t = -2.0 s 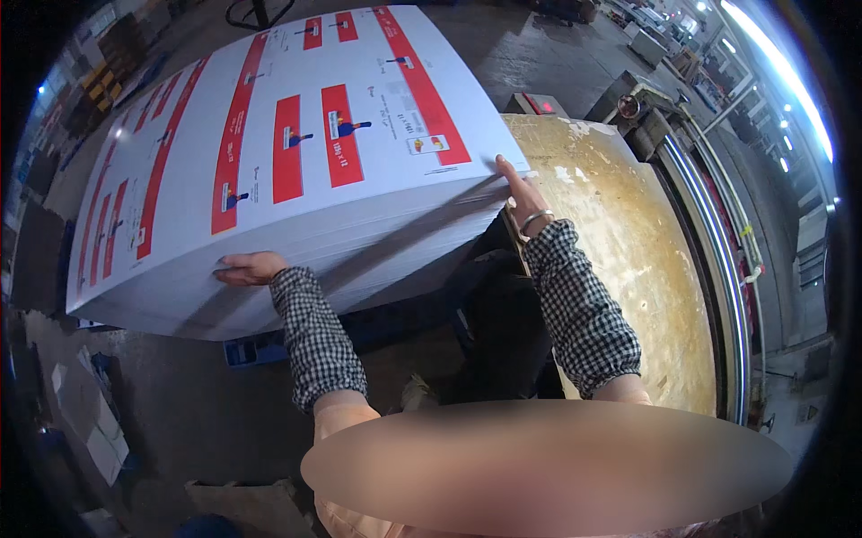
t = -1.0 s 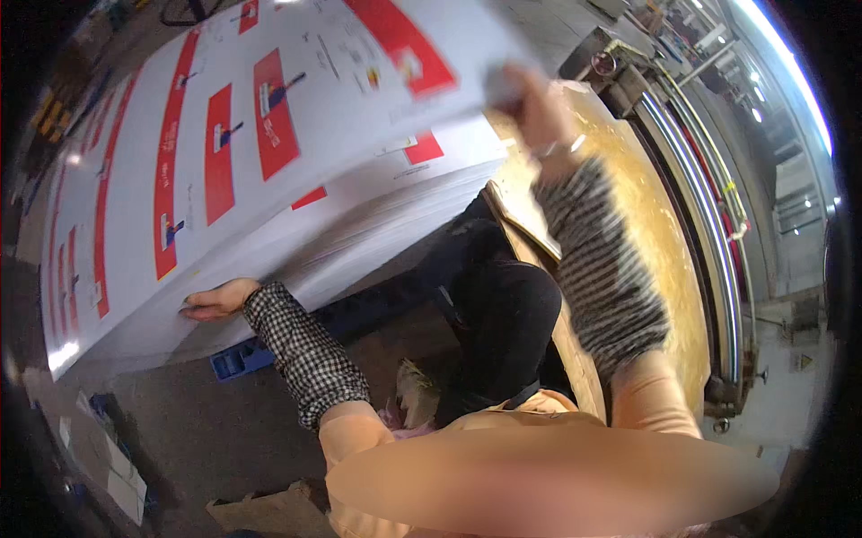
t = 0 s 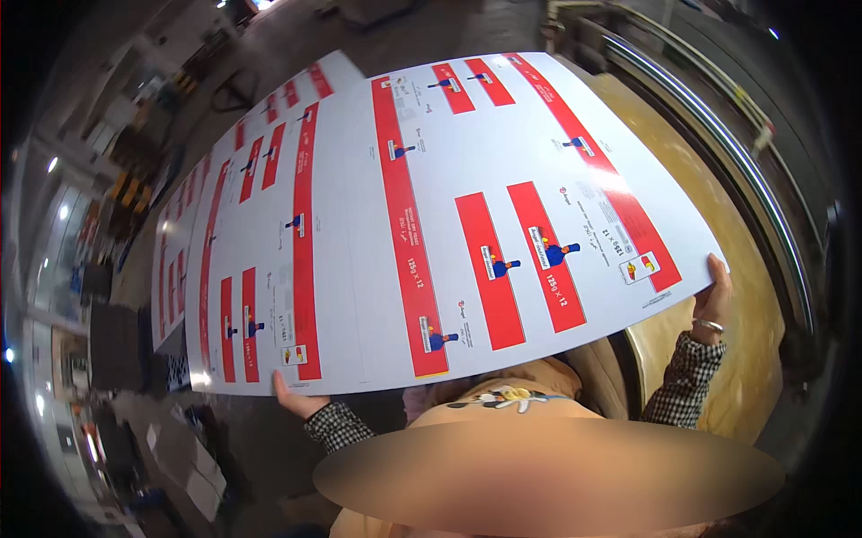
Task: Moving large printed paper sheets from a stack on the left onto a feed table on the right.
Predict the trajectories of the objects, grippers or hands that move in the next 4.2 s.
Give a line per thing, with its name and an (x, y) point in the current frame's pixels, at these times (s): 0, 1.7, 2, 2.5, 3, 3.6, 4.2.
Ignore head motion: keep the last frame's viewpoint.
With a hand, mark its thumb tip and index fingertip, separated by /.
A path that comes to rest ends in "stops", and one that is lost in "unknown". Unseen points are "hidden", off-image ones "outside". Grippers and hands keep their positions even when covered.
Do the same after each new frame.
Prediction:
batch of red-and-white printed sheets: (357, 215) (429, 199) (218, 234) (187, 240) (141, 236) (270, 202) (226, 215)
left hand: (274, 370)/(279, 349) (248, 312)/(255, 309) (234, 265)/(231, 268) (221, 258)/(220, 257) (198, 244)/(204, 244) (237, 275)/(244, 282) (235, 266)/(244, 273)
right hand: (714, 253)/(705, 252) (716, 324)/(717, 325) (723, 288)/(726, 285) (725, 413)/(735, 401) (713, 421)/(719, 417) (726, 450)/(722, 460) (698, 465)/(671, 482)

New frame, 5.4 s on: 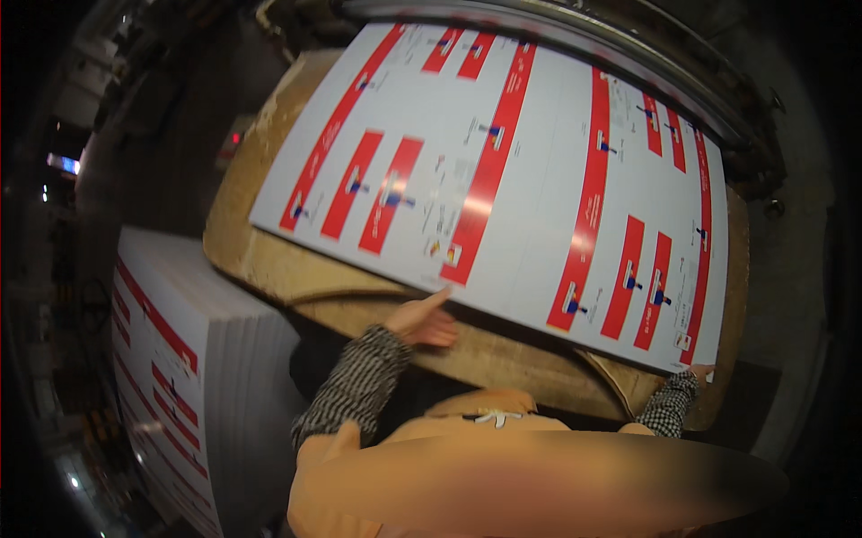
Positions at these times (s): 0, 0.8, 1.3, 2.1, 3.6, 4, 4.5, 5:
batch of red-and-white printed sheets: (536, 168) (534, 173) (536, 196) stops
red-and-white printed sheet: hidden (531, 177) (540, 180) (558, 62) hidden hidden hidden hidden
red-and-white printed sheet: hidden hidden hidden (546, 165) outside hidden hidden hidden
red-and-white printed sheet: hidden hidden hidden hidden (552, 184) (557, 129) (564, 68) hidden
red-and-white printed sheet: hidden hidden hidden hidden hidden (504, 261) (548, 164) (543, 167)
left hand: (442, 282)/(443, 316) (488, 288)/(494, 296) (474, 285)/(485, 296) (473, 290)/(485, 295) (465, 287)/(477, 286) (468, 278)/(475, 287) (472, 280)/(484, 287) (466, 281)/(475, 285)
right hand: (713, 365)/(695, 383) (505, 296)/(507, 268) (510, 294)/(514, 291) (509, 296)/(508, 267) (513, 299)/(508, 281) (520, 238)/(525, 220) (520, 291)/(509, 266) (511, 307)/(503, 285)

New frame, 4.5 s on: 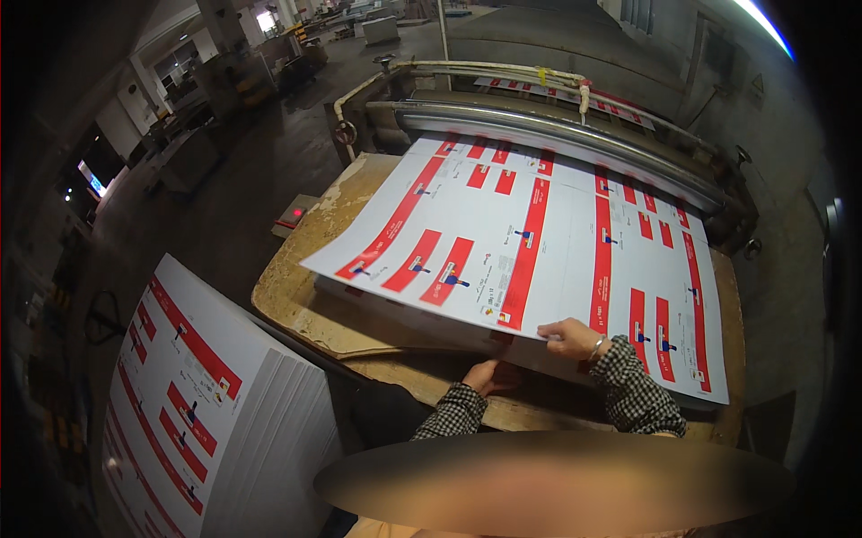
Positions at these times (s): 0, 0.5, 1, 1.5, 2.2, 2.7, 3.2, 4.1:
red-and-white printed sheet: (566, 242) (562, 244) (568, 192) hidden hidden hidden hidden hidden
red-and-white printed sheet: hidden hidden (561, 270) (572, 245) (571, 192) hidden hidden hidden
red-and-white printed sheet: hidden hidden hidden hidden (561, 272) (564, 245) (566, 209) hidden
red-and-white printed sheet: hidden hidden hidden hidden hidden hidden (557, 293) (562, 235)
right hand: (551, 348)/(539, 330) (543, 365)/(534, 349) (531, 378)/(528, 327) (551, 357)/(543, 339) (535, 367)/(534, 330) (543, 358)/(534, 342) (524, 353)/(529, 312) (544, 345)/(538, 331)

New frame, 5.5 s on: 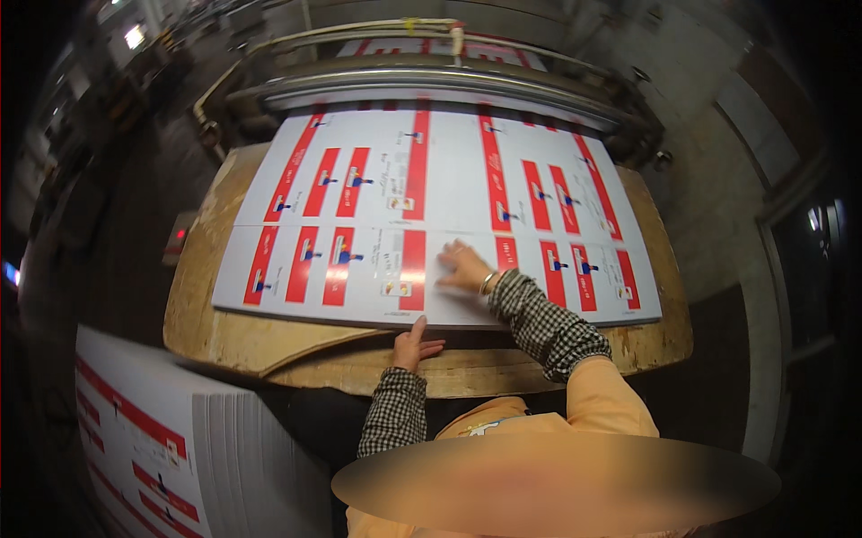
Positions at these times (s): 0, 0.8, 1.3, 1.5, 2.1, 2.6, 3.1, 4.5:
red-and-white printed sheet: (458, 266) (472, 191) (449, 142) (449, 142) hidden hidden hidden hidden
red-and-white printed sheet: hidden hidden (458, 248) (460, 209) (457, 198) (444, 137) hidden hidden
red-and-white printed sheet: hidden hidden hidden hidden hidden (457, 216) (442, 196) hidden
left hand: (421, 316)/(427, 327) (412, 325)/(417, 324) (426, 324)/(433, 335) (430, 331)/(428, 339) (366, 325)/(367, 334) (410, 329)/(409, 335) (410, 330)/(409, 333) (416, 321)/(410, 335)
right hand: (439, 285)/(440, 255) (456, 319)/(447, 310) (449, 335)/(433, 281) (461, 315)/(448, 292) (461, 311)/(450, 302) (457, 323)/(442, 285) (456, 314)/(442, 302) (461, 290)/(456, 284)

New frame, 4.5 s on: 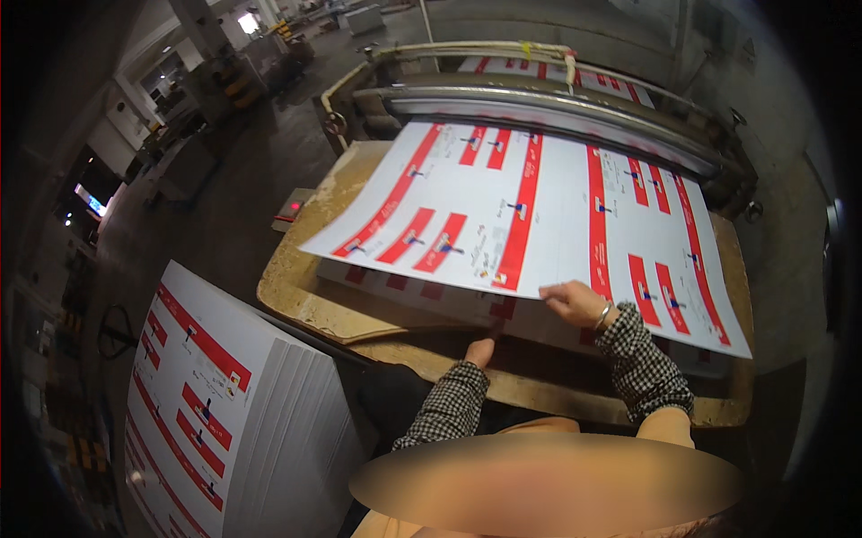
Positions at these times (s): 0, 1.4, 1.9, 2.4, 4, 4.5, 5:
red-and-white printed sheet: hidden (559, 218) (561, 164) hidden hidden hidden hidden
red-and-white printed sheet: hidden hidden (553, 256) (564, 215) hidden hidden hidden
red-and-white printed sheet: hidden hidden hidden hidden (563, 184) (559, 142) hidden
red-and-white printed sheet: hidden hidden hidden hidden (538, 305) (562, 216) (560, 209)
right hand: (550, 303)/(546, 298) (535, 329)/(530, 316) (524, 346)/(523, 298) (538, 319)/(533, 305) (529, 292)/(534, 274) (546, 313)/(540, 300) (540, 314)/(536, 303)

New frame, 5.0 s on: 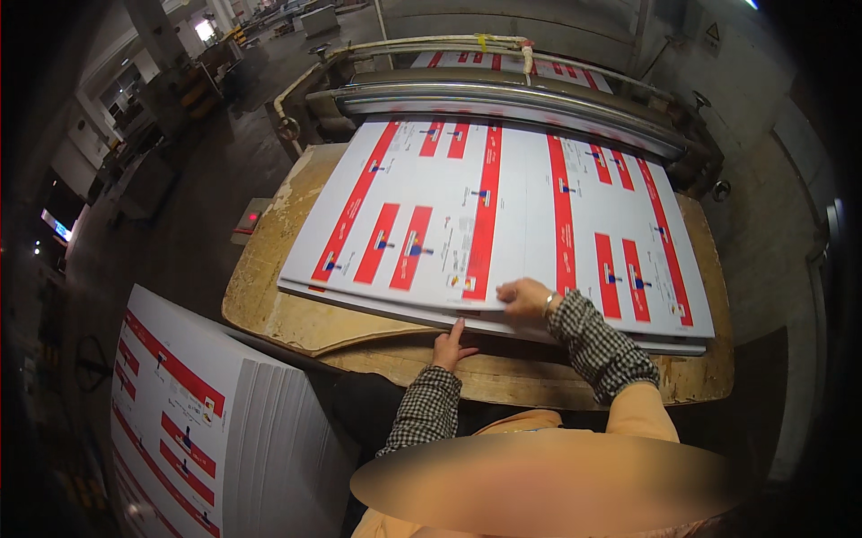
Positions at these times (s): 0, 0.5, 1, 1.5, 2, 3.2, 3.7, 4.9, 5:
red-and-white printed sheet: (523, 202) (523, 147) hidden hidden hidden hidden hidden hidden hidden
red-and-white printed sheet: hidden (524, 225) (534, 212) (511, 167) hidden hidden hidden hidden hidden
red-and-white printed sheet: hidden hidden hidden (517, 249) (515, 193) hidden hidden hidden hidden
red-and-white printed sheet: hidden hidden hidden hidden hidden (506, 203) (528, 175) hidden hidden
right hand: (510, 309)/(504, 298) (510, 330)/(499, 301) (520, 320)/(510, 310) (499, 323)/(495, 286) (524, 293)/(510, 283) (516, 301)/(503, 292) (509, 277)/(505, 262) (492, 300)/(493, 275) (489, 308)/(489, 275)

